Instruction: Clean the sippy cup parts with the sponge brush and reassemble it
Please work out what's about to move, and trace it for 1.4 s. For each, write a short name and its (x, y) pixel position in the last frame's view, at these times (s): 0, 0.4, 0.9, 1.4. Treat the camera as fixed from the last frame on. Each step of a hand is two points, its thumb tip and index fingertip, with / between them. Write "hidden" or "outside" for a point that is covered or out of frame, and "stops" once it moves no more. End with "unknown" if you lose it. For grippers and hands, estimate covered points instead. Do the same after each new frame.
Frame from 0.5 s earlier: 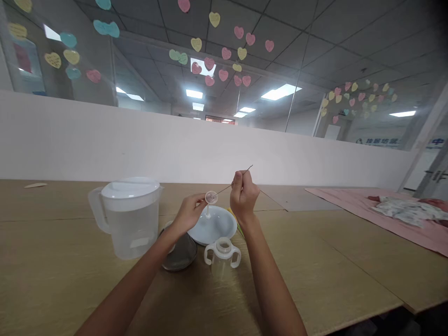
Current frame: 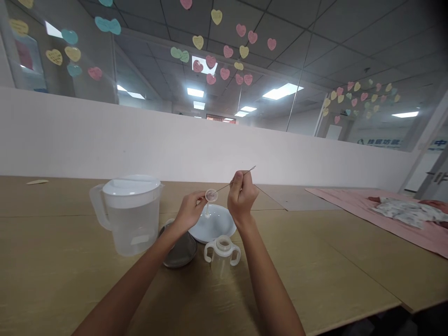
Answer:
thin wire straw brush: (235, 180) (235, 181) (218, 178) (218, 180)
right hand: (237, 175)/(231, 181) (240, 173)/(235, 179) (214, 179)/(208, 188) (220, 174)/(216, 177)

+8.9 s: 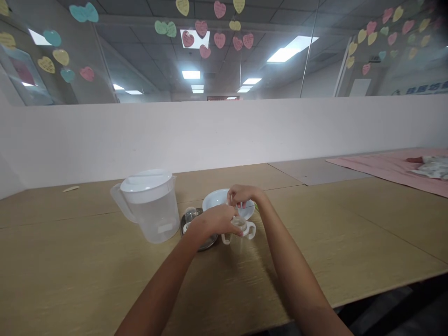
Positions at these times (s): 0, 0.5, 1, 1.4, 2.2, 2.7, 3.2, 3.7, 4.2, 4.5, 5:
clear straw with disc and weighted ball: (230, 200) (230, 195) (230, 188) (230, 198) (236, 224) stops
white screw collar ring: (187, 229) (187, 229) (189, 225) (190, 223) (217, 185) (218, 176) (218, 176) (220, 173) (216, 174) (214, 176) (225, 175)
translucent silicone spout: hidden hidden hidden hidden (206, 186) (205, 181) (207, 181) (212, 173) (204, 177) (207, 177) (220, 174)
left hand: (244, 236)/(239, 229) (197, 219)/(197, 215) unknown
right hand: (235, 206)/(231, 206) (233, 216)/(233, 215) (226, 179)/(227, 183) (225, 195)/(225, 198) (221, 199)/(213, 177) (215, 186)/(209, 176) (215, 185)/(211, 176) (210, 186)/(208, 172) (209, 184)/(209, 174) (213, 180)/(207, 174) (221, 177)/(221, 171)

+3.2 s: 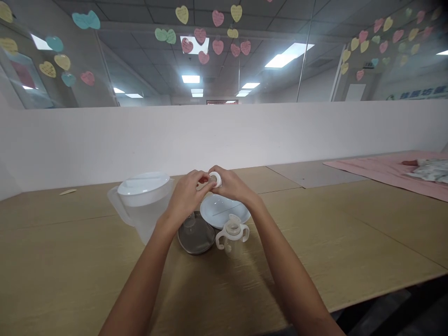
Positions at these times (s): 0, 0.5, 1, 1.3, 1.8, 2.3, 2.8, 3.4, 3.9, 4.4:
white screw collar ring: (215, 179) (216, 176) (213, 177) (210, 179) (222, 177) (233, 214) (234, 230) stops
translucent silicone spout: (204, 184) (209, 176) (201, 180) (204, 180) (217, 177) (236, 207) (231, 219) stops
left hand: (215, 182)/(213, 183) (207, 174)/(208, 177) (208, 180)/(209, 177) (211, 183)/(210, 181) (215, 180)/(216, 174) (228, 241)/(221, 219) (233, 241)/(225, 217) (231, 238)/(224, 225) (231, 240)/(227, 219) (231, 239)/(228, 223)
right hand: (212, 188)/(208, 179) (207, 189)/(205, 176) (206, 187)/(206, 177) (210, 183)/(205, 177) (218, 180)/(218, 175) (227, 215)/(233, 206) (236, 224)/(227, 212) (240, 232)/(236, 222) (225, 230)/(225, 221) (228, 230)/(233, 222)

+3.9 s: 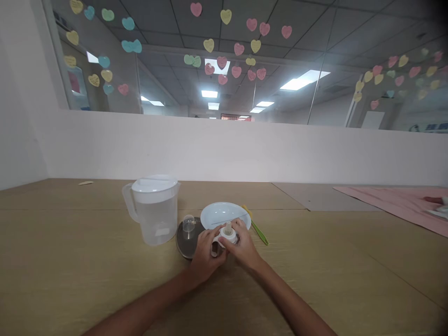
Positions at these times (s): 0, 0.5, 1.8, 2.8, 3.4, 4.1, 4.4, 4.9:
clear dome cap: (188, 224) (188, 224) (197, 227) (216, 222) (227, 228) stops
left hand: (227, 249)/(225, 228) (227, 249)/(226, 232) (194, 230)/(197, 225) (212, 227)/(207, 211) (222, 241)/(225, 221) (227, 246)/(225, 224) (227, 244)/(228, 226) (228, 243)/(228, 229)
right hand: (222, 238)/(223, 230) (225, 239)/(231, 232) (219, 248)/(223, 233) (219, 245)/(226, 220) (220, 245)/(225, 220) (229, 235)/(231, 236) stops

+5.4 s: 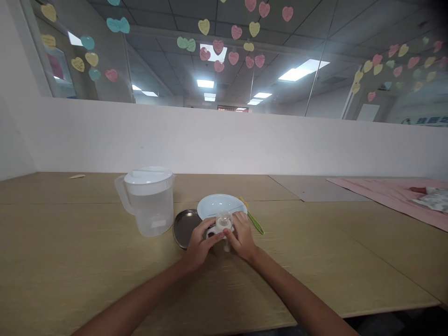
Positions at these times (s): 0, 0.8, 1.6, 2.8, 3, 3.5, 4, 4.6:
left hand: (223, 232)/(224, 220) (220, 239)/(212, 212) (226, 246)/(220, 219) (226, 247)/(222, 220) (226, 246)/(222, 220) (224, 245)/(221, 218) stops
right hand: (225, 229)/(225, 226) (235, 222)/(231, 210) (228, 222)/(228, 211) (235, 218)/(227, 215) (230, 222)/(225, 216) (228, 227)/(228, 212) (227, 227)/(227, 208) (220, 226)/(221, 212)

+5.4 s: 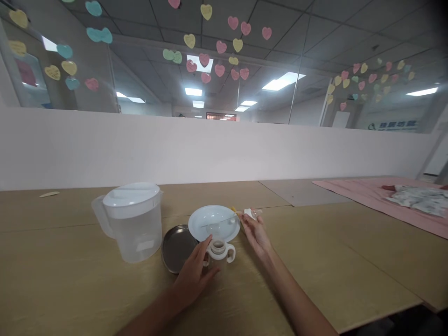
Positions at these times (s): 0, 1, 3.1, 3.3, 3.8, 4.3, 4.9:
white screw collar ring: (249, 216) (232, 223) (222, 234) stops
translucent silicone spout: (256, 215) (232, 221) hidden hidden hidden hidden hidden
translucent pitcher with white lid: (134, 222) (134, 222) hidden (146, 208) (160, 206) stops
left hand: (216, 268)/(213, 237) (236, 224)/(236, 216) unknown
right hand: (246, 216)/(251, 211) (228, 227)/(229, 216) (230, 229)/(226, 228) (232, 227)/(227, 228) (225, 241)/(228, 255) stops

